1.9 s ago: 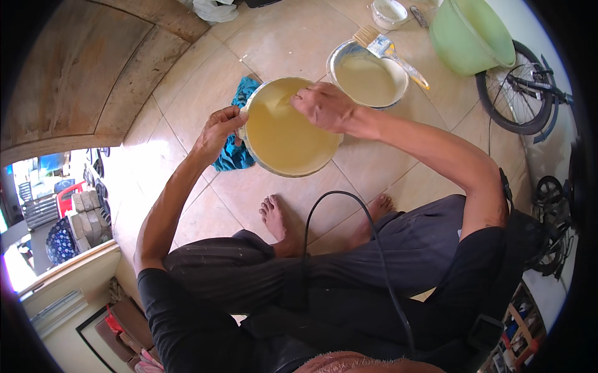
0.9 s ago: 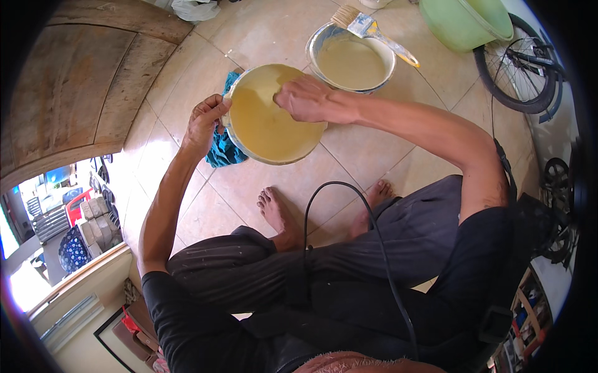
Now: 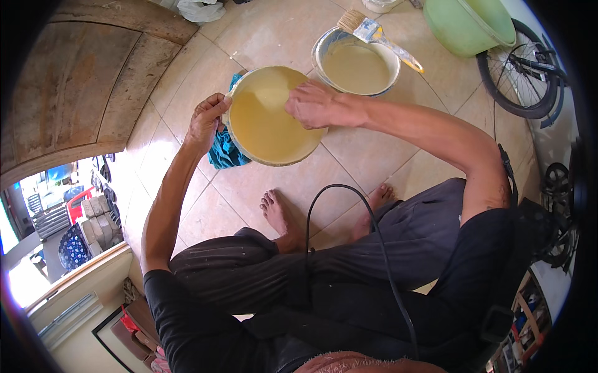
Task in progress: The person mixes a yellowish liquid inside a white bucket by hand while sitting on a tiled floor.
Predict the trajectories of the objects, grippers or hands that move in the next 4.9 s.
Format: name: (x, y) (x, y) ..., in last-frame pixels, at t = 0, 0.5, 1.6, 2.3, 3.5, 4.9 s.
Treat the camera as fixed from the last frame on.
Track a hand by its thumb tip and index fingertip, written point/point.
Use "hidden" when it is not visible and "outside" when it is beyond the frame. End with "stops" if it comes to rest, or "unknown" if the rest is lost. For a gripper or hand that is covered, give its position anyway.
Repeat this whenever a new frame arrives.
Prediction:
left hand: (229, 97)/(229, 107) (233, 95)/(233, 105) (233, 92)/(234, 102) (240, 89)/(243, 97) (228, 88)/(231, 92) (230, 88)/(232, 94)

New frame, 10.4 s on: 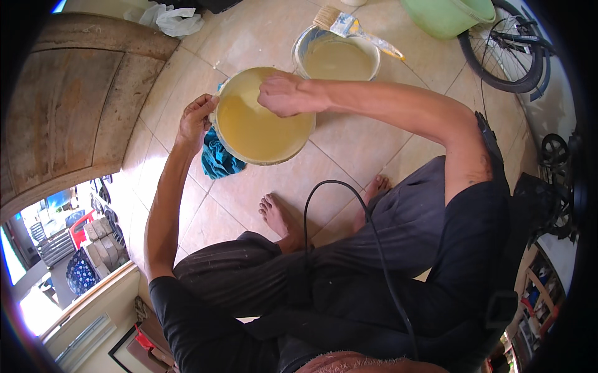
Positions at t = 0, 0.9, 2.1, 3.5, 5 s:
right hand: (278, 109)/(279, 104) (275, 120)/(274, 114) (280, 119)/(278, 114) (287, 118)/(285, 113) (290, 111)/(287, 106)

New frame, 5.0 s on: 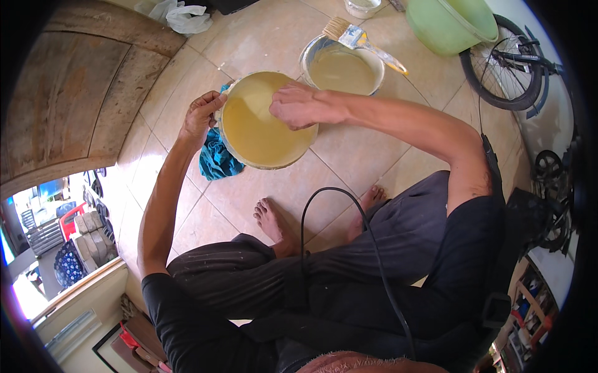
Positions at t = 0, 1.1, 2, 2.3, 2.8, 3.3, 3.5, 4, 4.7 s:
right hand: (293, 117)/(290, 113) (283, 119)/(283, 112) (269, 108)/(270, 104) (280, 124)/(280, 119) (282, 124)/(280, 117) (285, 116)/(284, 111) (275, 118)/(276, 114) (274, 116)/(278, 112) (277, 112)/(275, 106)

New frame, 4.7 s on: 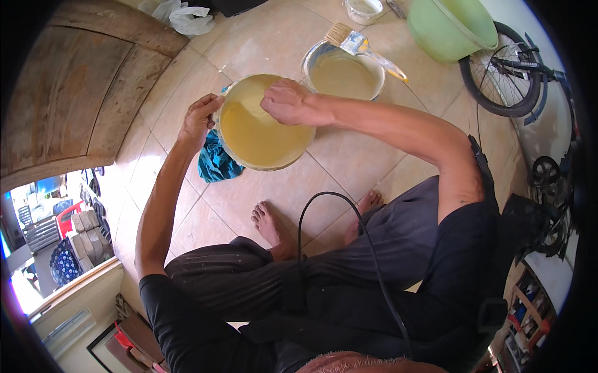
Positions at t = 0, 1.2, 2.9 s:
right hand: (277, 116)/(276, 109) (285, 122)/(285, 120) (279, 125)/(279, 118)

